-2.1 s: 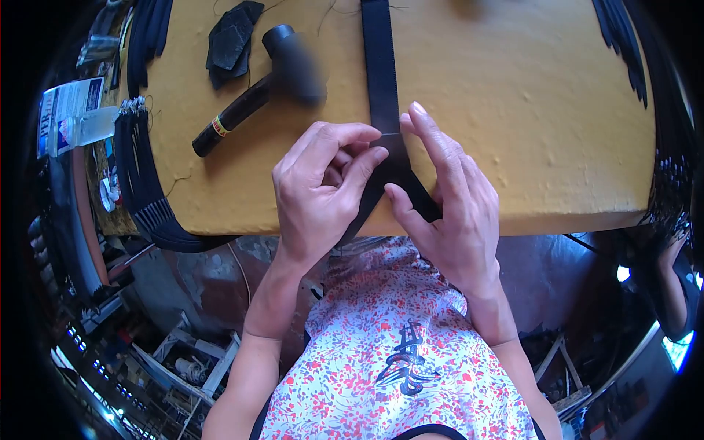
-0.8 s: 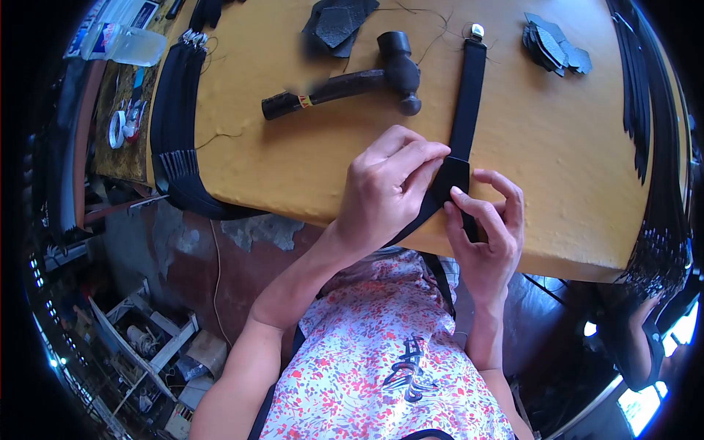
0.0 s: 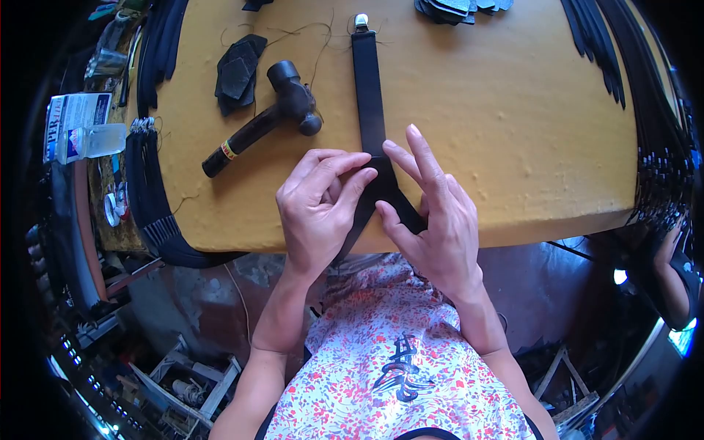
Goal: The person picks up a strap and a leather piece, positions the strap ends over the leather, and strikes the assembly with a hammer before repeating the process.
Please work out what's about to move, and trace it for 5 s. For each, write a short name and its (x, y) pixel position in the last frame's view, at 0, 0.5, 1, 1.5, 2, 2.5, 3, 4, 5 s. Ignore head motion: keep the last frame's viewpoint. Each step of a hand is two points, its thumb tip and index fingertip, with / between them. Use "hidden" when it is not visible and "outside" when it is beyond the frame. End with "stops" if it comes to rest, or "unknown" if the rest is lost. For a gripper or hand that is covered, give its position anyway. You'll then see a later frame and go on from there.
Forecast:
ball-peen hammer: (267, 120) (267, 120) (280, 119) (369, 176) (328, 159) (313, 206) (326, 198) (371, 193) (356, 210)
black Y-shaped suspender strap with leather patch: (382, 179) (384, 175) (378, 176) (386, 183) (377, 177) (379, 183) (379, 178) (376, 192) (370, 204)
left hand: (368, 173)/(362, 156) (366, 168)/(365, 155) (287, 137)/(267, 114) (362, 199)/(353, 163) (327, 195)/(316, 146) (308, 233)/(288, 185) (327, 224)/(311, 186) (361, 215)/(371, 159) (372, 225)/(385, 164)
right hand: (387, 212)/(413, 130) (387, 211)/(381, 192) (388, 208)/(380, 190) (386, 209)/(384, 192) (387, 210)/(380, 194) (387, 205)/(384, 194) (384, 206)/(388, 203) stops

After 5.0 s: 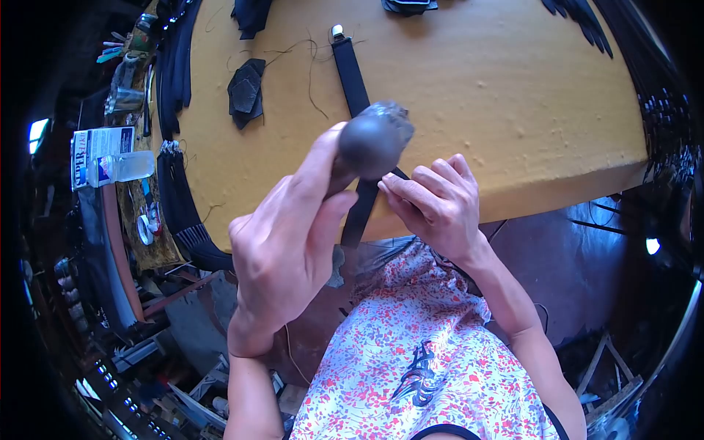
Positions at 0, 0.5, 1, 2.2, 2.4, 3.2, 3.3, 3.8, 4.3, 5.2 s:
ball-peen hammer: (342, 176) (365, 136) (313, 145) (290, 184) (310, 168) (344, 195) (328, 233) (359, 215) (365, 188) (338, 193)
black Y-shaped suspender strap with leather patch: (371, 185) (378, 158) (372, 160) (370, 162) (373, 159) (379, 185) (386, 176) (375, 161) (388, 181) (380, 177)
left hand: (356, 187)/(351, 127) (356, 157)/(348, 122) (305, 170)/(299, 127) (290, 205)/(275, 166) (306, 188)/(300, 155) (344, 217)/(328, 179) (340, 240)/(318, 200) (358, 224)/(345, 191) (358, 214)/(349, 169) (341, 214)/(325, 174)
right hand: (387, 191)/(386, 178) (389, 189)/(390, 182) (387, 185)/(389, 184) (390, 181)/(369, 94) (395, 183)/(362, 93) (395, 197)/(371, 85) stops

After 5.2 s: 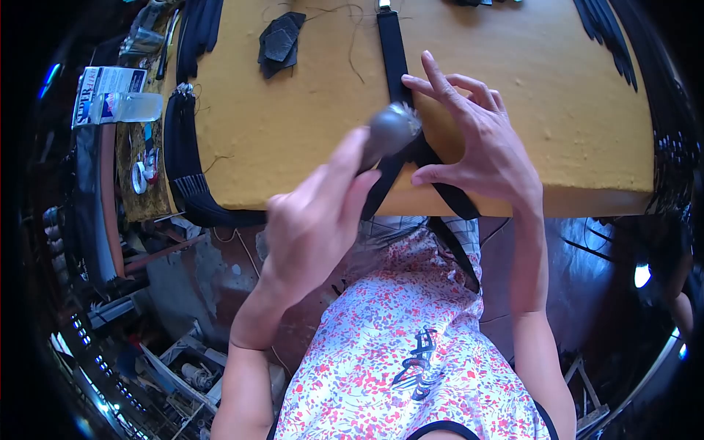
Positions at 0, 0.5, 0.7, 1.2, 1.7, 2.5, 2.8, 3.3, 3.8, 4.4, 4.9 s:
ball-peen hammer: (372, 154) (385, 161) (394, 174) (369, 168) (360, 146) (402, 129) (383, 115) (324, 114) (294, 134) stops
black Y-shaped suspender strap with leather patch: (414, 147) (403, 112) (406, 129) (416, 150) (408, 144) (415, 147) (406, 141) (403, 137) (402, 140) (345, 197) (91, 355)
left hand: (373, 174)/(364, 130) (384, 185)/(379, 134) (387, 191)/(389, 152) (371, 193)/(358, 153) (353, 165)/(347, 128) (383, 159)/(381, 121) (369, 137)/(362, 103) (332, 128)/(324, 101) (390, 152)/(379, 126) (323, 207)/(319, 178) (96, 374)/(60, 325)
right hand: (420, 178)/(428, 54) (421, 179)/(426, 56) (419, 177)/(426, 55) (419, 176)/(423, 58) (420, 178)/(423, 57) (422, 179)/(424, 58) (420, 177)/(425, 55) (417, 178)/(422, 55) (409, 170)/(419, 129) (371, 232)/(365, 183) (331, 295)/(314, 282)

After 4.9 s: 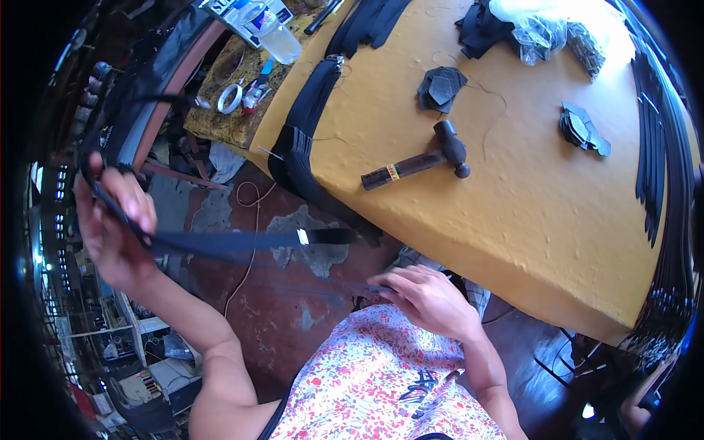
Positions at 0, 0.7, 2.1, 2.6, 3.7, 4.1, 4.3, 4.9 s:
black Y-shaped suspender strap with leather patch: (116, 209) (264, 116) (280, 139) (301, 107) hidden hidden hidden hidden
left hand: (104, 232)/(97, 148) (250, 107)/(254, 84) (260, 98)/(267, 96) (310, 76)/(310, 58) (330, 67)/(321, 43) (329, 72)/(321, 49) (330, 68)/(319, 48) (328, 80)/(312, 62)
right hand: (385, 298)/(376, 282) (345, 258)/(328, 238) (342, 237)/(346, 219) (347, 243)/(348, 220) (377, 256)/(376, 227) (381, 256)/(380, 235) (377, 258)/(382, 233) (380, 260)/(381, 243)

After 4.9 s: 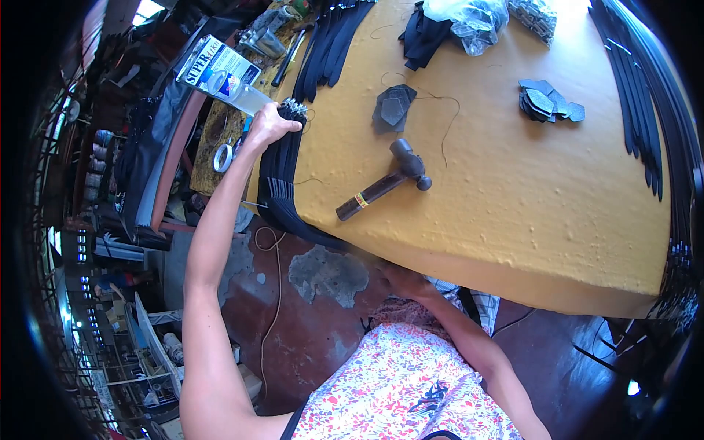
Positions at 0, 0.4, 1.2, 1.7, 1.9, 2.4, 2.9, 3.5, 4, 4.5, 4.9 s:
left hand: (296, 127)/(281, 114) (290, 124)/(275, 109) (294, 123)/(281, 110) (296, 123)/(282, 110) (297, 123)/(285, 112) (303, 116)/(291, 113) (293, 112)/(281, 112) (297, 109)/(289, 114) (300, 110)/(291, 113) (294, 104)/(281, 111) (292, 106)/(284, 113)

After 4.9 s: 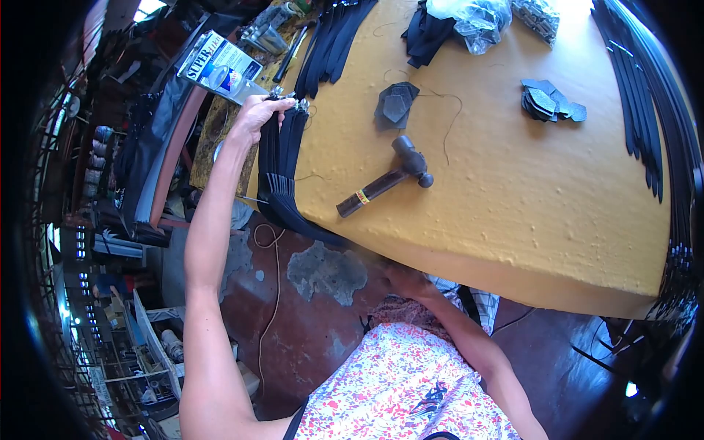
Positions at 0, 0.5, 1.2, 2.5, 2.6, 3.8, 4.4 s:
left hand: (294, 102)/(285, 108) (293, 105)/(287, 101) (294, 100)/(287, 99) (305, 113)/(293, 105) (309, 116)/(294, 101) (303, 117)/(291, 97) (307, 112)/(280, 82)

